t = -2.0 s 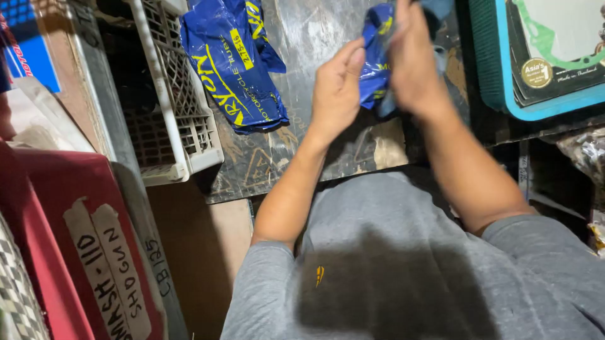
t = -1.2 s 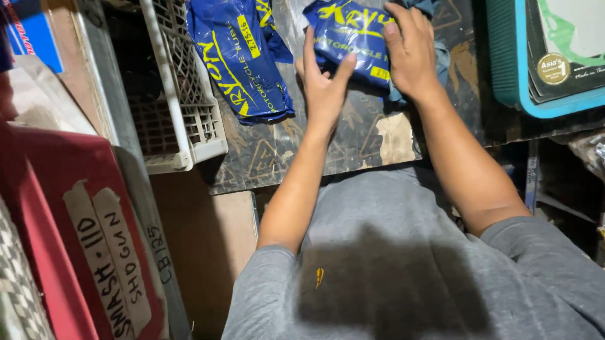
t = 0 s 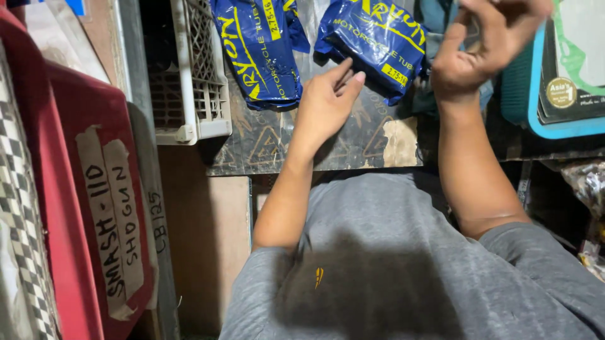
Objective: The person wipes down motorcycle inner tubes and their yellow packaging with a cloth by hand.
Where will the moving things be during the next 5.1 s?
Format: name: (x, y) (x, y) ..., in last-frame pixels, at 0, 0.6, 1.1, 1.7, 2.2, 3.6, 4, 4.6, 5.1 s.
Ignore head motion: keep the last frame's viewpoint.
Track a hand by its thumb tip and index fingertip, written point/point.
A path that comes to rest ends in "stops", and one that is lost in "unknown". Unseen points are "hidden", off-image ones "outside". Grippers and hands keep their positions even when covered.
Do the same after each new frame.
blue Kryon inner tube package: (372, 44) (350, 60) (275, 102) (224, 109) stops
left hand: (361, 80)/(348, 64) (340, 110)/(308, 67) (267, 167)/(201, 145) (231, 193)/(174, 173) (379, 191)/(380, 164) (543, 121)/(545, 114) outside outside outside
right hand: (460, 20)/(456, 3) (359, 70)/(369, 57) (272, 147)/(288, 137) (220, 194)/(215, 180) (379, 204)/(376, 185) (529, 135)/(533, 128) outside outside outside

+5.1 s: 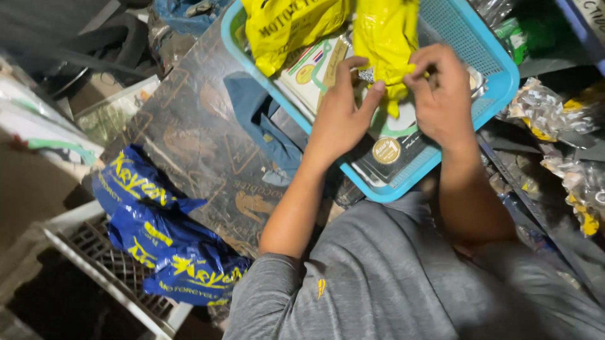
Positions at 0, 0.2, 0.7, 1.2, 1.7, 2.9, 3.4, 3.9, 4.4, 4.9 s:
blue-grey cloth: (263, 125) (263, 125) (263, 125) (263, 125) (263, 125) (249, 161) (261, 151) (276, 162) (238, 161) (218, 202)
yellow OKKRX inner tube package: (386, 42) (424, 66) (267, 148) (250, 154) (236, 158) (240, 196) (239, 193) (234, 181) (239, 184) (216, 194)
left hand: (379, 90)/(362, 62) (369, 103)/(354, 64) (285, 172)/(242, 152) (270, 171)/(248, 156) (251, 179)/(231, 155) (222, 208)/(217, 194) (239, 208)/(224, 197) (254, 207)/(223, 193) (251, 205)/(220, 194) (249, 219)/(248, 210)
right hand: (410, 79)/(416, 71) (399, 123)/(412, 134) (312, 205)/(306, 197) (273, 188)/(264, 155) (261, 185)/(256, 172) (242, 211)/(223, 201) (253, 162)/(222, 164) (250, 176)/(233, 158) (252, 152)/(242, 131) (241, 188)/(209, 163)

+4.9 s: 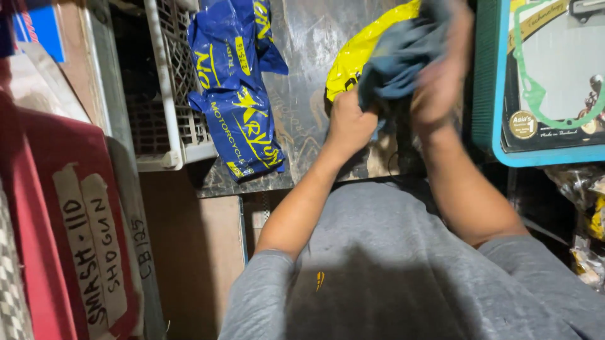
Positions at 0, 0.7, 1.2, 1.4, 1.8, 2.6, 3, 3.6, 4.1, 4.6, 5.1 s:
blue-grey cloth: (405, 55) (398, 45) (416, 42) (358, 53) (383, 48) (407, 121) stops
yellow OKKRX inner tube package: (364, 52) (365, 60) (365, 53) (367, 42) (361, 53) (353, 62) (361, 71) (368, 68) (376, 65) stops
left hand: (370, 106)/(374, 97) (372, 102)/(378, 95) (357, 79)/(350, 45) (358, 82)/(351, 49) (341, 75)/(344, 53) (295, 69)/(304, 62) (302, 75)/(302, 65) (296, 66)/(300, 75) (381, 81)/(372, 45) (382, 80)/(368, 39) (381, 76)/(367, 38)
right hand: (427, 62)/outside (396, 56)/(400, 30) (411, 50)/(443, 14) (364, 72)/(360, 35) (387, 58)/(390, 36) (424, 43)/(420, 35) (409, 56)/(407, 41) (445, 33)/(441, 47) (434, 34)/(437, 41) (384, 64)/(388, 36) (389, 60)/(395, 34)

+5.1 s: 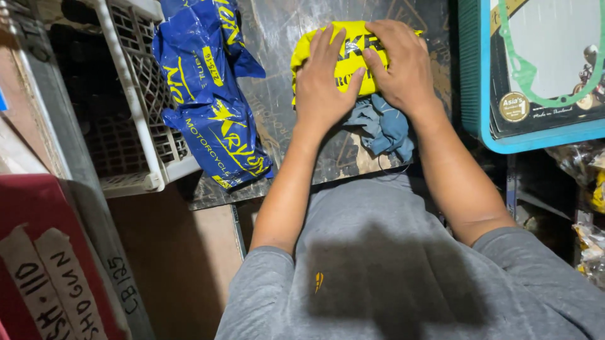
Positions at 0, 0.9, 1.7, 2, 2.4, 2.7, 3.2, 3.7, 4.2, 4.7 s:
blue-grey cloth: (381, 127) (365, 120) (327, 46) (282, 74) (290, 81) (284, 84) (346, 45) (389, 35) (395, 37) (441, 44)
yellow OKKRX inner tube package: (354, 59) (363, 57) (336, 63) (354, 50) (360, 46) (364, 45) (345, 68) (356, 60) (331, 54) (349, 59)
left hand: (361, 70)/(342, 33) (359, 65)/(340, 43) (341, 86)/(313, 53) (341, 102)/(307, 55) (342, 103)/(320, 58) (341, 103)/(326, 63) (358, 115)/(314, 58) (353, 106)/(319, 55) (351, 98)/(364, 51) (360, 72)/(347, 46)
right hand: (366, 53)/(370, 26) (365, 138)/(376, 101) (368, 60)/(355, 30) (351, 83)/(323, 58) (337, 94)/(316, 77) (326, 97)/(309, 74) (357, 61)/(349, 31) (397, 35)/(396, 19) (393, 52)/(402, 43) (444, 50)/(442, 31)

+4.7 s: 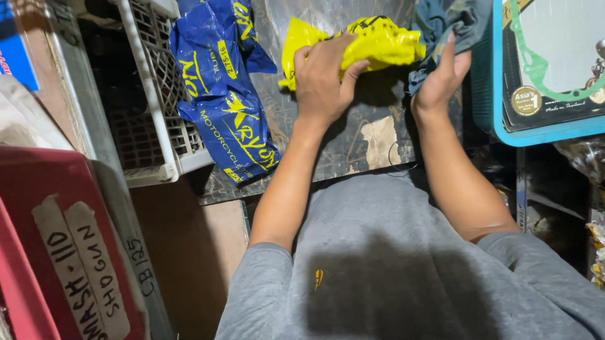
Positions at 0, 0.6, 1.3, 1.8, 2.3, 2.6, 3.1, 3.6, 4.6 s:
blue-grey cloth: (448, 30) (457, 25) (386, 39) (371, 69) (350, 58) (354, 52) (359, 47) (405, 21) (403, 26)
yellow OKKRX inner tube package: (355, 49) (353, 78) (345, 88) (340, 78) (338, 95) (344, 93) (352, 94) (370, 62) (365, 63)
left hand: (366, 63)/(353, 37) (350, 49)/(343, 42) (352, 56)/(353, 40) (342, 72)/(322, 13) (319, 53)/(312, 22) (335, 91)/(312, 65) (332, 134)/(324, 69) (355, 85)/(325, 50) (315, 80)/(312, 84)
right hand: (453, 41)/(451, 22) (454, 38)/(461, 21) (401, 60)/(389, 38) (347, 107)/(336, 68) (365, 87)/(351, 66) (371, 81)/(349, 54) (377, 73)/(356, 52) (414, 37)/(401, 10) (414, 39)/(402, 10)

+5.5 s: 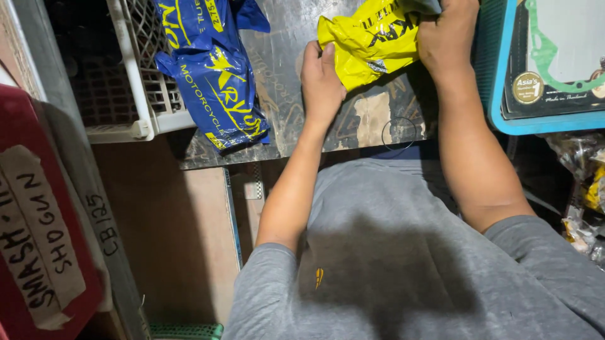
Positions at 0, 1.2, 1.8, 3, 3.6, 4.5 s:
blue-grey cloth: (421, 6) (384, 18) outside (402, 12) (352, 69) (383, 53)
yellow OKKRX inner tube package: (373, 43) (369, 60) (378, 54) (378, 53) (409, 38) (359, 27)
left hand: (331, 49)/(335, 47) (324, 62)/(316, 60) (322, 47)/(319, 41) (323, 44)/(323, 55) (315, 67)/(322, 54) (340, 74)/(335, 80)
right hand: (431, 13)/outside (400, 31)/(399, 3) (416, 2)/outside (410, 46)/(399, 16) (339, 99)/(328, 64) (377, 68)/(371, 51)

